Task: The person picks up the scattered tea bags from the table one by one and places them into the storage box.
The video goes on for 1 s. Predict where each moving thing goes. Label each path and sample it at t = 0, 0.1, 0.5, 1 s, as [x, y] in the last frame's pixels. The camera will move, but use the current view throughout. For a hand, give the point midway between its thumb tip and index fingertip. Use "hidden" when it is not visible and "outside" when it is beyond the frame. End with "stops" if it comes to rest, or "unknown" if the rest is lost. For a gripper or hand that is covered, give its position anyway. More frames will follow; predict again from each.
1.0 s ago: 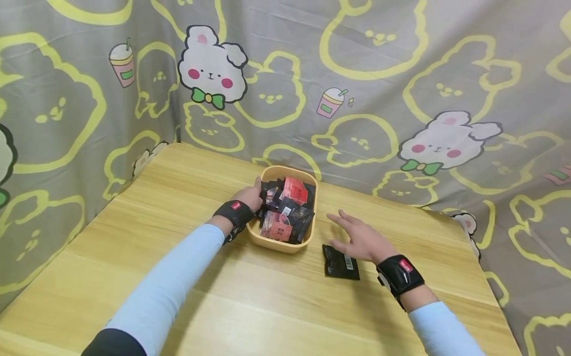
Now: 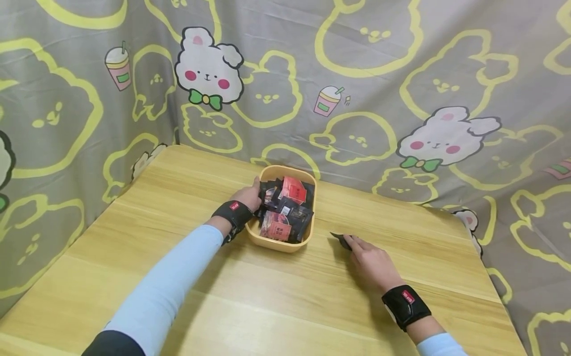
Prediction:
black tea bag packet: [343, 240] [345, 234] [343, 210] [317, 185]
right hand: [355, 245] [359, 240] [358, 214] [330, 187]

